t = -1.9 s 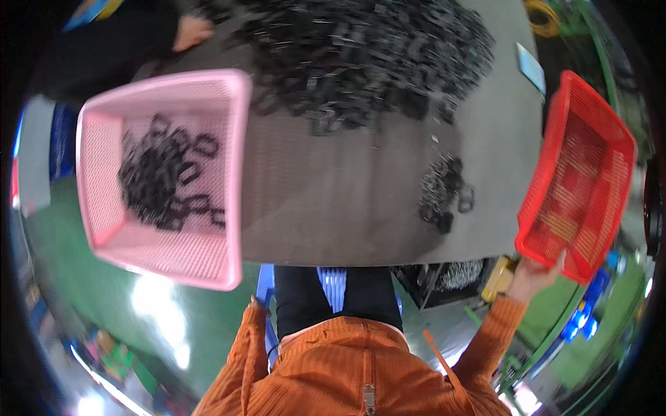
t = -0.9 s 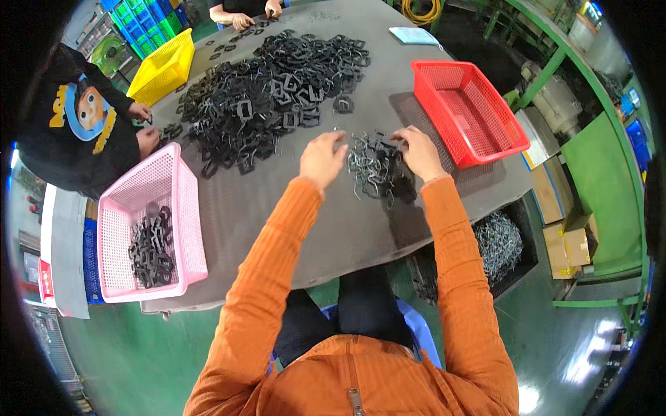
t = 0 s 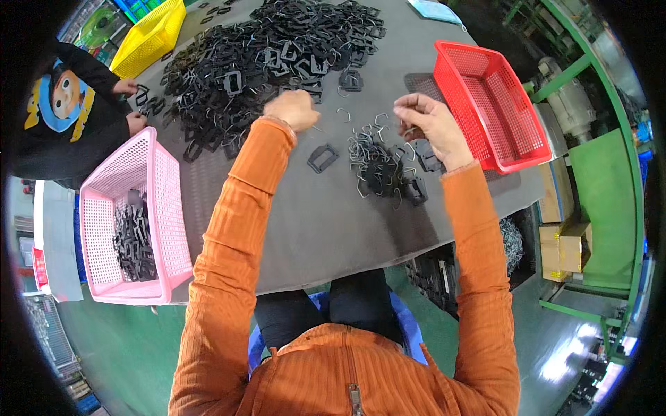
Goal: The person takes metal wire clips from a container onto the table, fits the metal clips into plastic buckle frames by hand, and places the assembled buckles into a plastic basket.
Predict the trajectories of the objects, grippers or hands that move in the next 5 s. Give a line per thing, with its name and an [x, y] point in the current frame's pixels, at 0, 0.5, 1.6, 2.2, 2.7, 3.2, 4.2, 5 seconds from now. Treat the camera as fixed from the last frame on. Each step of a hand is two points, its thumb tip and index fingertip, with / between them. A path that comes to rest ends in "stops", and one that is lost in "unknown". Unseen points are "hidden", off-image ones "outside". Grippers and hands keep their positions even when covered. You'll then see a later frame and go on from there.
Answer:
black plastic buckle frame: [323, 158] [332, 137] [120, 227] hidden hidden hidden hidden hidden
black plastic buckle frame: [428, 156] [438, 157] [256, 174] hidden hidden hidden hidden hidden
black plastic buckle frame: hidden hidden hidden hidden [338, 145] [278, 133] [311, 187] [167, 232]
black plastic buckle frame: hidden hidden hidden hidden [400, 151] [411, 142] [338, 124] hidden
left hand: [320, 120]/[314, 120] [334, 147]/[325, 133] [124, 224]/[123, 215] [305, 181]/[303, 165] [342, 147]/[338, 141] [282, 132]/[289, 121] [323, 182]/[320, 192] [166, 233]/[165, 237]
right hand: [399, 113]/[399, 105] [432, 167]/[438, 149] [245, 192]/[251, 162] [354, 142]/[365, 133] [401, 163]/[404, 146] [403, 155]/[410, 136] [338, 122]/[350, 100] [311, 114]/[312, 108]

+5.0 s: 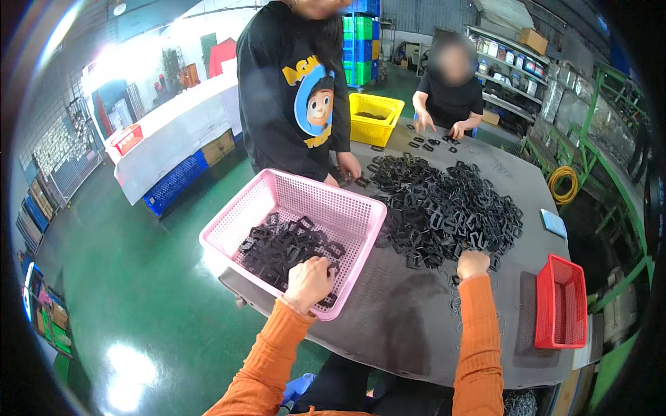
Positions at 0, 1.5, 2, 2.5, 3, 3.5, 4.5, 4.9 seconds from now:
red plastic basket: [562, 302] [562, 302] [562, 302] [562, 302] [562, 302] [562, 302] [553, 290] [576, 288]
bunch of metal wire clips: [467, 310] [467, 310] [467, 310] [449, 296] [457, 305] [458, 304] [463, 304] [463, 304]
left hand: [332, 270]/[323, 271] [293, 231]/[290, 217] [419, 305]/[423, 281] [446, 287]/[439, 265] [439, 294]/[444, 276] [445, 266]/[446, 263] [438, 294]/[444, 278] [411, 319]/[419, 307]
right hand: [461, 265]/[462, 262] [431, 267]/[437, 256] [490, 284]/[502, 275] [451, 277]/[462, 261] [477, 269]/[476, 266] [470, 297]/[471, 288] [533, 304]/[551, 288] [554, 330]/[560, 319]

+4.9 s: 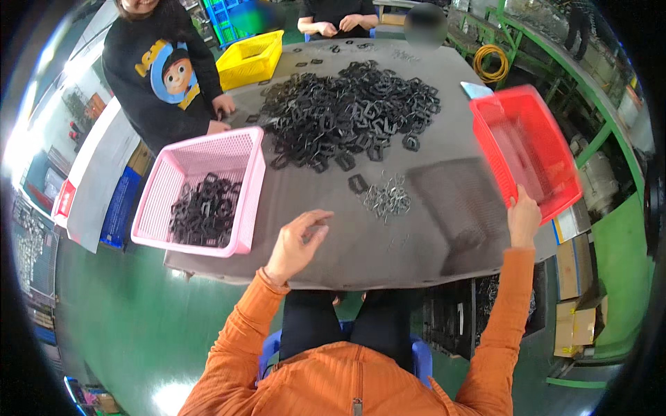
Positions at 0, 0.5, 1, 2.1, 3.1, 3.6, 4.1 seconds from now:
red plastic basket: [526, 154] [347, 316] [383, 215] [374, 205] [350, 331] stops
bunch of metal wire clips: [387, 198] [387, 198] [387, 198] [387, 198] [387, 198] [363, 198] [430, 203]
black plastic buckle frame: [358, 184] [358, 184] [358, 184] [358, 184] [358, 184] [331, 171] [301, 185]
left hand: [323, 231]/[327, 215] [278, 318]/[274, 284] [268, 265]/[285, 269] [278, 365]/[267, 355] [339, 222]/[334, 198] [328, 169]/[333, 174] [289, 176]/[302, 180]
right hand: [514, 205]/[518, 191] [381, 386]/[372, 369] [463, 256]/[465, 240] [465, 258]/[473, 242] [384, 244]/[408, 204] [357, 200]/[362, 181] [417, 195]/[422, 181]

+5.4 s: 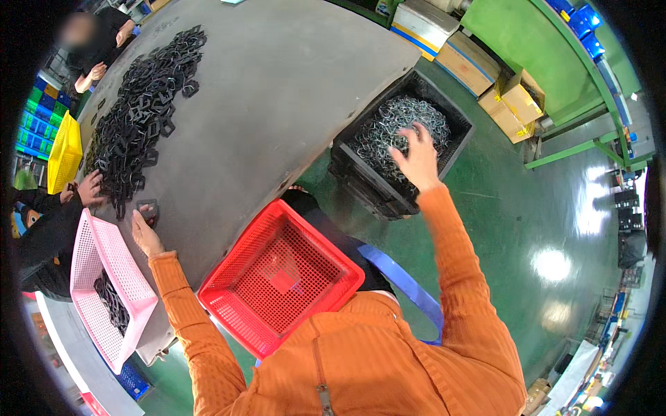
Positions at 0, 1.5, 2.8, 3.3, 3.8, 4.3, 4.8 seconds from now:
bunch of black buckle frames and clips: hidden [141, 150] [169, 170] [162, 176] [176, 177] stops
left hand: [133, 211]/[145, 206] [133, 150]/[129, 152] [172, 180]/[163, 174] [145, 167]/[145, 162] [172, 152]/[176, 149] [165, 129]/[165, 126] [136, 156]/[138, 148]
right hand: [392, 150]/[401, 132] [140, 136]/[132, 125] [155, 94]/[159, 92] [225, 156]/[222, 147] [229, 108]/[225, 112] [223, 139]/[226, 142] [210, 106]/[213, 102]

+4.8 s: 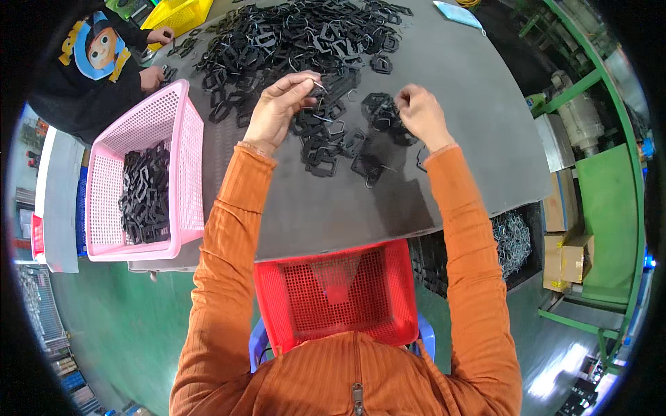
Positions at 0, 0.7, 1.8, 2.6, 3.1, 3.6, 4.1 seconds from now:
bunch of black buckle frames and clips: [323, 135] [323, 135] [364, 129] [315, 134] [314, 131] [332, 137] [300, 139]
left hand: [305, 84]/[312, 77] [388, 160]/[387, 152] [368, 113]/[378, 98] [298, 93]/[306, 96] [312, 114]/[310, 101] [327, 140]/[329, 122] [293, 131]/[295, 124]
right hand: [398, 102]/[401, 100] [409, 98]/[410, 91] [445, 127]/[441, 116] [339, 145]/[342, 140] [340, 97]/[343, 92] [360, 122]/[361, 117] [393, 116]/[392, 110]

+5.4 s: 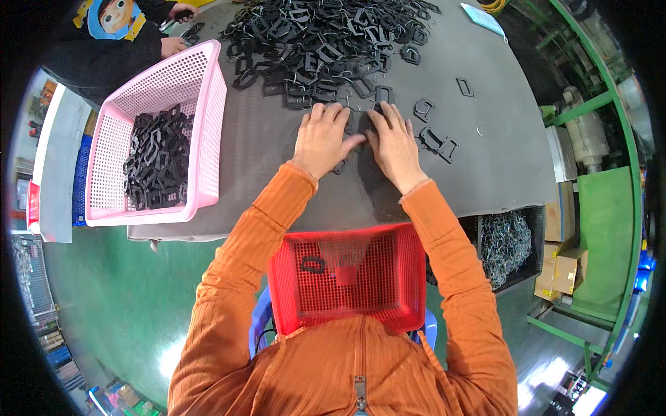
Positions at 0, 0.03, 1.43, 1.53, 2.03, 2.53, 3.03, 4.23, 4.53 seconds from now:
bunch of black buckle frames and clips: [341, 154] [338, 158] [393, 159] [393, 159] [393, 159] [369, 182] [342, 221] [325, 273] [325, 273]
black plastic buckle frame: [465, 87] [465, 87] [465, 87] [465, 87] [465, 87] [449, 94] [383, 159] hidden hidden
bunch of black buckle frames: [437, 144] [437, 144] [437, 144] [437, 144] [437, 144] [437, 144] [374, 205] [379, 249] [379, 249]
black plastic buckle frame: hidden hidden hidden hidden hidden hidden hidden [384, 110] [344, 109]
left hand: [357, 132]/[348, 111] [354, 130]/[346, 111] [395, 167]/[397, 140] [402, 183]/[397, 152] [417, 112]/[417, 89] [337, 146]/[339, 127] [356, 185]/[362, 158] [365, 103]/[367, 88] [346, 81]/[347, 74]
right hand: [365, 134]/[372, 110] [367, 131]/[375, 107] [468, 111]/[476, 103] [469, 116]/[478, 105] [453, 160]/[464, 137] [440, 106]/[444, 90] [376, 181]/[377, 155] [429, 116]/[430, 113] [432, 121]/[432, 118]

